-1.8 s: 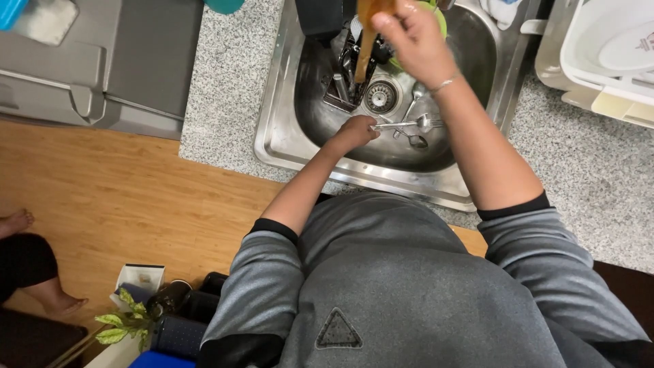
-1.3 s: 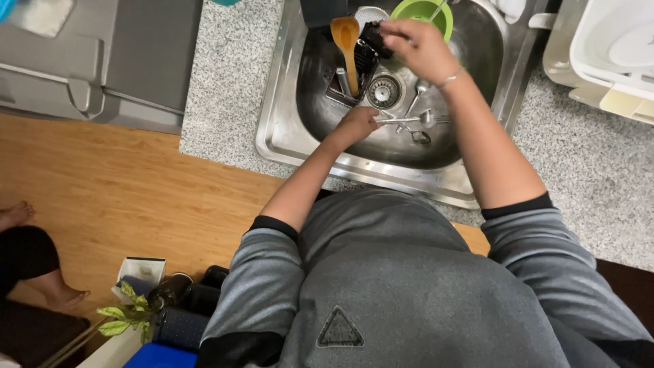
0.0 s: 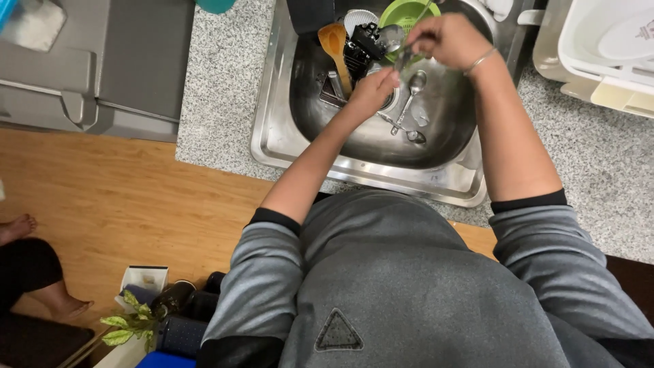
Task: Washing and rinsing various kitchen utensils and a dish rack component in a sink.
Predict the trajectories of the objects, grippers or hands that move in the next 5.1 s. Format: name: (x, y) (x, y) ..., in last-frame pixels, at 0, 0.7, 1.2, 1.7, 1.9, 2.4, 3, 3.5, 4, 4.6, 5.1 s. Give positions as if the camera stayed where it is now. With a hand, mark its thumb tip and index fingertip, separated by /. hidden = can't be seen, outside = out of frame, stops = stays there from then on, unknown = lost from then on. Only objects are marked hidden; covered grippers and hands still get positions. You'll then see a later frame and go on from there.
bunch of metal forks and spoons: (401, 61) (428, 5) (405, 23) (391, 31) (392, 24) (386, 22) (381, 30) (389, 34) (384, 32) (395, 44) (401, 45)
metal spoon: (411, 98) (411, 98) (400, 126) (408, 106) (403, 77) hidden hidden hidden hidden hidden hidden
small metal spoon: (412, 134) hidden hidden (419, 83) (408, 49) hidden hidden hidden hidden hidden hidden
left hand: (395, 71)/(402, 70) (429, 7)/(426, 28) (403, 43)/(405, 46) (391, 50)/(393, 60) (392, 40)/(392, 53) (400, 41)/(397, 46) (390, 43)/(390, 45) (401, 50)/(399, 52) (395, 42)/(390, 43) (406, 53)/(405, 49) (407, 52)/(409, 63)
right hand: (416, 46)/(408, 41) (420, 135)/(423, 123) (412, 105)/(409, 99) (430, 85)/(422, 85) (428, 42)/(414, 43) (407, 9)/outside (412, 1)/(416, 22) (410, 8)/(409, 13) (396, 32)/outside (402, 10)/(413, 13) (397, 23)/(409, 20)

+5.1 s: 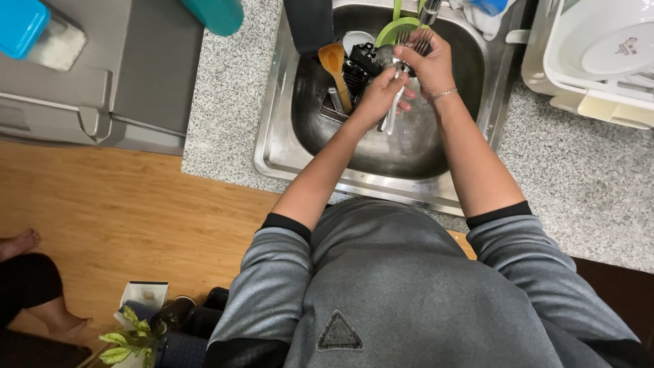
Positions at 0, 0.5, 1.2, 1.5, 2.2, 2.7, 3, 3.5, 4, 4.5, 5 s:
bunch of metal forks and spoons: (400, 65) (404, 62) (387, 61) (386, 60) (389, 52) (389, 49) (401, 59) (399, 60) (391, 60) stops
left hand: (406, 72)/(408, 82) (411, 71)/(402, 72) (393, 64)/(398, 61) (397, 66)/(394, 62) (398, 57)/(399, 60) (399, 50)/(401, 59) (401, 57)/(407, 62) (400, 60)/(403, 59) (400, 60)/(406, 65) (399, 64)/(408, 70) (394, 65)/(396, 65)
right hand: (395, 45)/(407, 43) (412, 25)/(413, 38) (394, 55)/(401, 31) (399, 44)/(411, 46) (409, 45)/(412, 45) (400, 41)/(407, 42) (413, 25)/(415, 33) (398, 35)/(406, 34) (397, 40)/(410, 41) (398, 36)/(407, 40) (409, 27)/(407, 43)

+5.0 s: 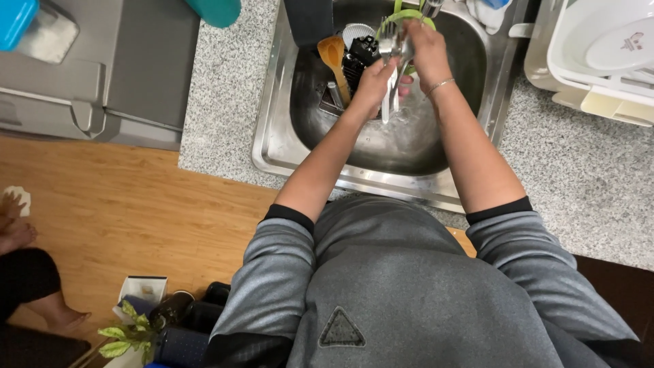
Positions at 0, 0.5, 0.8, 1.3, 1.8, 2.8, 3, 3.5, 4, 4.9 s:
wooden spoon: (334, 61) (334, 61) (334, 61) (334, 61) (334, 61) (334, 61) (334, 61) (344, 63) (350, 68) (369, 111)
bunch of metal forks and spoons: (392, 59) (397, 60) (398, 57) (394, 52) (356, 81) (353, 88) (353, 88) hidden hidden hidden
dark wire utensil caddy with utensils: (341, 82) (341, 82) (341, 82) (341, 82) (338, 92) (350, 85) (350, 87) (357, 81) (365, 90) (384, 113)
left hand: (394, 60)/(396, 60) (403, 63)/(405, 72) (402, 61)/(406, 72) (363, 94)/(367, 86) (334, 106)/(340, 98) (333, 107)/(338, 101) (329, 103)/(323, 77) (336, 95)/(334, 87) (355, 111)/(346, 99) (359, 138)/(344, 127)
right hand: (410, 21)/(407, 38) (392, 38)/(399, 33) (388, 47)/(385, 52) (393, 22)/(390, 23) (351, 54)/(354, 46) (404, 38)/(391, 28) (400, 41)/(388, 34) (388, 85)/(383, 89) (372, 97)/(380, 85) (396, 117)/(391, 100)

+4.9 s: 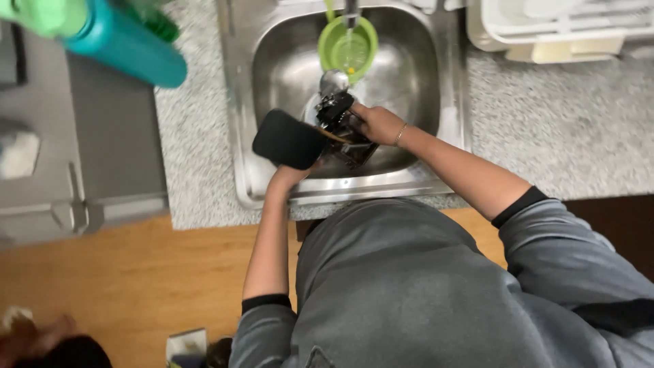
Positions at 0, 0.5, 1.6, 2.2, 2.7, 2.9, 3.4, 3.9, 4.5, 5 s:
wooden spoon: (329, 135) hidden (596, 113) (489, 74) (469, 71) (466, 66) (459, 69) (416, 83) (400, 98) (394, 101)
dark wire utensil caddy with utensils: (343, 133) (404, 135) (514, 120) (421, 107) (403, 112) (397, 111) (386, 119) (379, 128) (372, 132) (372, 126)
left hand: (331, 159)/(316, 151) (331, 134)/(329, 126) (375, 115)/(381, 112) (380, 100)/(399, 102) (365, 94)/(385, 96) (341, 112)/(362, 111) (299, 149)/(319, 144) (290, 158)/(308, 153) (331, 107)/(342, 107) (341, 127)/(332, 112)
right hand: (362, 127)/(352, 112) (419, 126)/(411, 108) (542, 149)/(536, 146) (476, 113)/(472, 108) (473, 108)/(470, 101) (473, 104)/(471, 96) (442, 110)/(439, 100) (425, 123)/(423, 110) (417, 126)/(415, 111) (399, 129)/(397, 112)

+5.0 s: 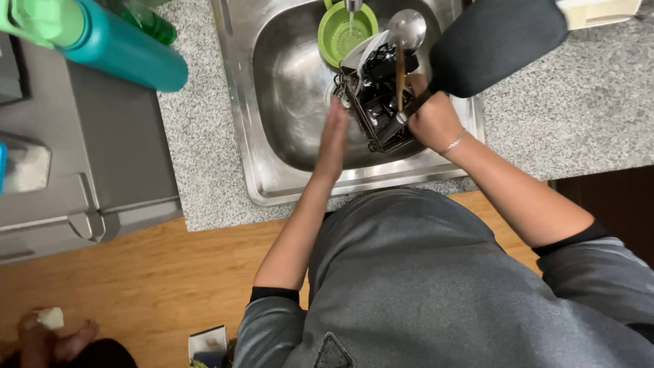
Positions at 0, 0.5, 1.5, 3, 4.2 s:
wooden spoon: (401, 77) (303, 130) (284, 136) (310, 125) (302, 146)
dark wire utensil caddy with utensils: (378, 104) (345, 116) (340, 115) (331, 121) (325, 120)
left hand: (347, 107)/(336, 94) (355, 124)/(329, 99) (313, 131)/(310, 115) (320, 118)/(323, 115) (316, 127)/(304, 117)
right hand: (406, 106)/(404, 88) (363, 128)/(362, 101) (378, 93)/(369, 102) (347, 137)/(335, 128) (504, 11)/(504, 10)

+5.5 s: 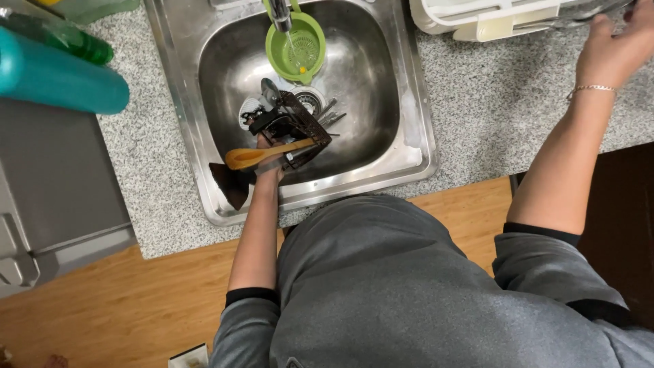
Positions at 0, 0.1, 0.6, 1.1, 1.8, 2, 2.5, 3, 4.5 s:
wooden spoon: (264, 154) (261, 156) (270, 151) (275, 160) (287, 160) (289, 162) (285, 165) (281, 164) (287, 156)
dark wire utensil caddy with utensils: (294, 131) (292, 132) (284, 131) (278, 124) (292, 120) (292, 119) (292, 123) (294, 129) (301, 125)
left hand: (279, 140)/(271, 124) (280, 140)/(273, 129) (265, 127)/(264, 130) (284, 138)/(276, 124) (299, 132)/(281, 126) (298, 131)/(278, 127) (289, 139)/(271, 128) (284, 143)/(264, 125) (288, 136)/(277, 124)
right hand: (603, 11)/outside (593, 11)/outside (314, 131)/(307, 127) (288, 144)/(283, 142) (289, 139)/(294, 138) (293, 140)/(299, 139) (287, 142)/(295, 138) (342, 86)/(339, 87) (331, 122)/(326, 120)

